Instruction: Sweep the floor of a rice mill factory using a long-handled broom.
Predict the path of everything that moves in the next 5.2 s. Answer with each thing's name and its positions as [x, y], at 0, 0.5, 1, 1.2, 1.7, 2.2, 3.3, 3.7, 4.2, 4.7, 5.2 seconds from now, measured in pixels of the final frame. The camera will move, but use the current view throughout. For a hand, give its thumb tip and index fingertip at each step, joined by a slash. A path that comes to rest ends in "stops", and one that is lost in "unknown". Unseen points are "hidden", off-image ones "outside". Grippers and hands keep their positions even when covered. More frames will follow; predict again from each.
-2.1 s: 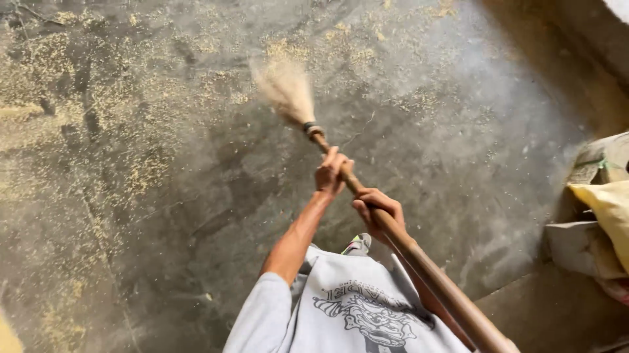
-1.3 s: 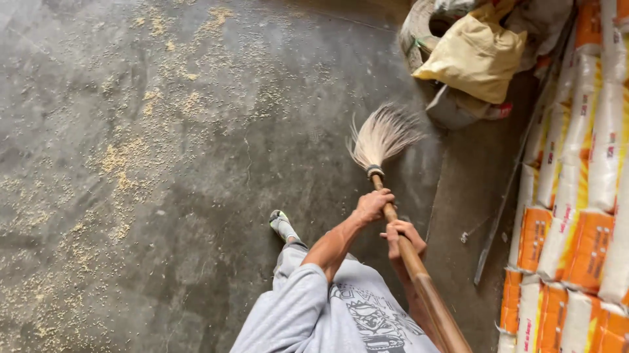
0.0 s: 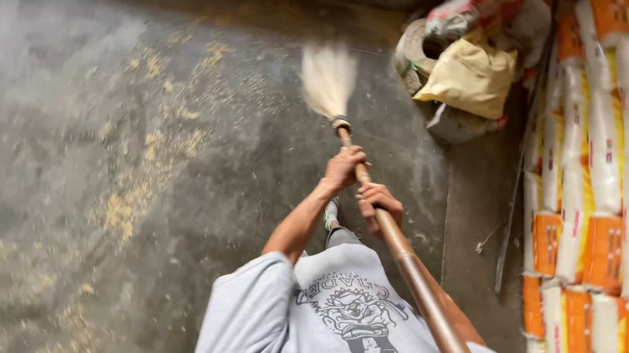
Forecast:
long-handled straw broom: [363, 175] [405, 151] [275, 165] [263, 149] [364, 56] [364, 88] [233, 9] outside outside outside outside
left hand: [367, 169]/[362, 160] [401, 158]/[399, 153] [270, 165]/[267, 169] [246, 147]/[242, 151] [366, 62]/[360, 58] [363, 113]/[367, 107] [239, 17]/[233, 19] [379, 19]/[378, 12] [335, 3]/[331, 2] [181, 21]/[178, 25] outside
right hand: [363, 201]/[365, 205] [411, 148]/[414, 151] [296, 166]/[298, 160] [281, 149]/[289, 143] [366, 47]/[369, 54] [357, 65]/[359, 71] outside outside outside outside outside

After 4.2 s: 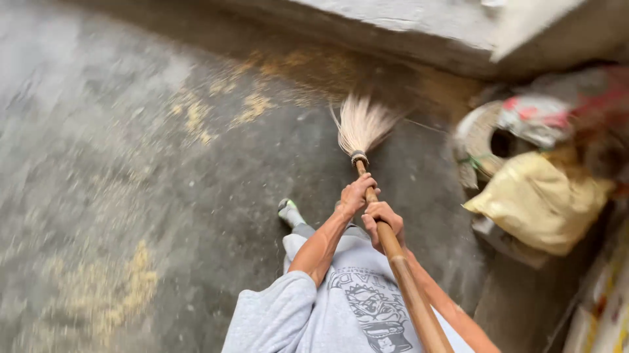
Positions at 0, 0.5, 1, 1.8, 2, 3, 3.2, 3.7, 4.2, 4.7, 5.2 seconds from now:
long-handled straw broom: [371, 197] [197, 221] [237, 156] [247, 104] [199, 117] [257, 15] [287, 74] [210, 76] [59, 110] outside [231, 13]
left hand: [380, 193]/[377, 187] [207, 203]/[203, 206] [259, 139]/[253, 136] [268, 107]/[264, 107] [216, 114]/[212, 117] [291, 13]/[286, 11] [324, 92]/[322, 84] [240, 92]/[241, 83] [80, 108]/[79, 114] outside/[128, 2] [260, 55]/[268, 45]
right hand: [365, 216]/[369, 221] [187, 246]/[195, 245] [207, 178]/[210, 184] [223, 110]/[228, 110] [185, 125]/[190, 121] [211, 5]/[216, 16] [233, 53]/[235, 64] [169, 71]/[169, 71] [28, 108]/[35, 100] outside outside

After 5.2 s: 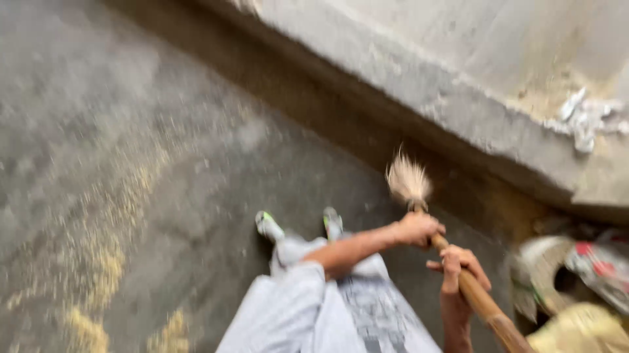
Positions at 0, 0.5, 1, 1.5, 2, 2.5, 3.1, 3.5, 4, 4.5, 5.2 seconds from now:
long-handled straw broom: [440, 244] [273, 177] [105, 257] [223, 204] [239, 259] outside [283, 278] [299, 253] [143, 176] [33, 286] [116, 118]
left hand: [427, 246]/[438, 239] [291, 171]/[285, 166] [115, 235]/[112, 241] [249, 171]/[242, 170] [259, 240]/[254, 237] outside [291, 237]/[284, 234] [314, 236]/[320, 232] [176, 162]/[170, 160] [68, 269]/[70, 275] [162, 104]/[157, 104]
right hand: [454, 244]/[447, 249] [256, 195]/[261, 202] [83, 281]/[94, 281] [169, 255]/[184, 258] [205, 297]/[219, 296] outside [273, 340]/[276, 345] [262, 291]/[263, 294] [89, 200]/[101, 202] outside [40, 132]/[53, 144]

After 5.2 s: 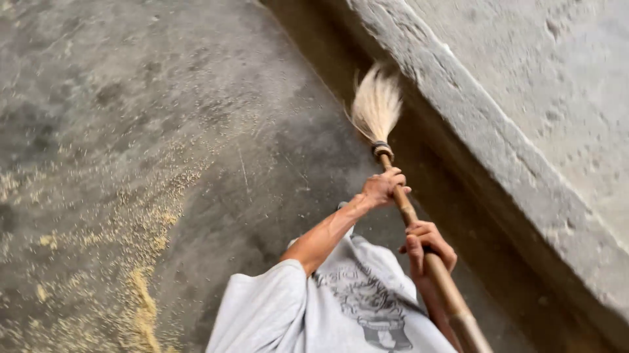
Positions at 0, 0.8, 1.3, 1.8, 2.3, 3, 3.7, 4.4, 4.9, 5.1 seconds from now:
long-handled straw broom: [406, 209] [348, 153] [232, 199] [291, 141] [360, 181] [203, 127] [295, 16] [261, 36] [87, 73] [79, 34]
left hand: [410, 191]/[401, 187] [345, 147]/[340, 147] [221, 195]/[215, 199] [303, 125]/[294, 123] [363, 189]/[369, 182] [208, 136]/[203, 140] [302, 26]/[295, 29] [274, 49]/[268, 48] [109, 86]/[106, 93] [97, 44]/[95, 51]
right hand: [410, 235]/[408, 246] [352, 160]/[359, 163] [235, 203]/[242, 199] [278, 153]/[283, 162] [345, 175]/[342, 185] [189, 107]/[202, 103] outside [256, 12]/[254, 16] [59, 48]/[60, 47] [50, 7]/[50, 8]

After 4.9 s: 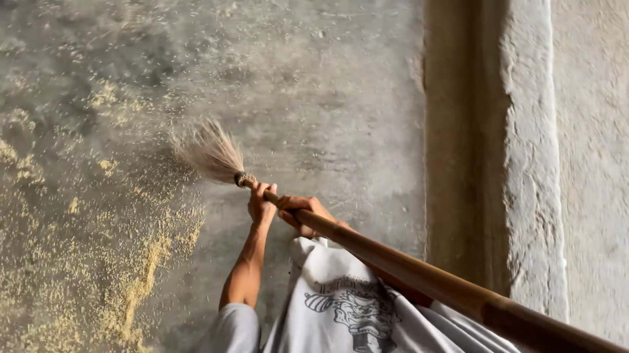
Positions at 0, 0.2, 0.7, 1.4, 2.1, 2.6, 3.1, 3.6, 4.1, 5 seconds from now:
long-handled straw broom: [276, 200] [298, 176] [457, 199] [455, 147] [420, 104] [503, 122] [381, 45] [328, 1] [474, 5] outside
left hand: [277, 189]/[269, 190] [298, 158]/[291, 159] [457, 197]/[452, 189] [449, 152]/[446, 145] [405, 92]/[398, 91] [489, 140]/[488, 132] [379, 50]/[373, 51] [321, 7]/[315, 12] [469, 33]/[470, 30] outside
right hand: [282, 214]/[282, 213] [305, 189]/[305, 188] [466, 211]/[461, 211] [471, 139]/[470, 142] [438, 116]/[444, 115] [526, 108]/[518, 113] [385, 38]/[389, 34] outside outside outside

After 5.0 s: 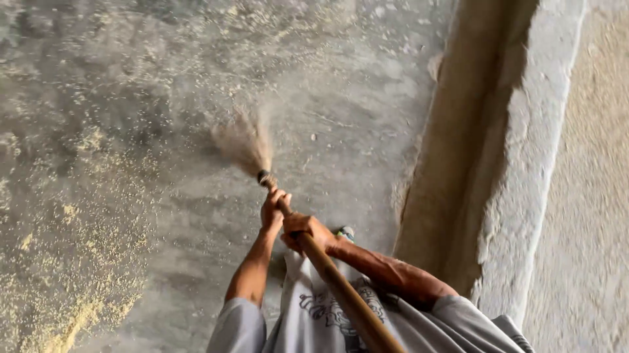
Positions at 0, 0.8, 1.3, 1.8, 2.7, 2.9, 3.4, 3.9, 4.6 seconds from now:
long-handled straw broom: [287, 212] [454, 208] [402, 170] [254, 124] [434, 111] [441, 100] [381, 37] outside [492, 33]
left hand: [292, 193]/[287, 193] [455, 204]/[449, 197] [405, 181]/[402, 177] [261, 120]/[253, 118] [430, 136]/[428, 130] [429, 126]/[432, 121] [380, 45]/[374, 45] [356, 7]/[350, 10] [486, 67]/[482, 62]
right hand: [292, 245]/[297, 236] [455, 219]/[454, 225] [400, 163]/[400, 172] [255, 143]/[260, 139] [439, 75]/[435, 85] [449, 73]/[448, 80] [389, 40]/[396, 34] outside outside

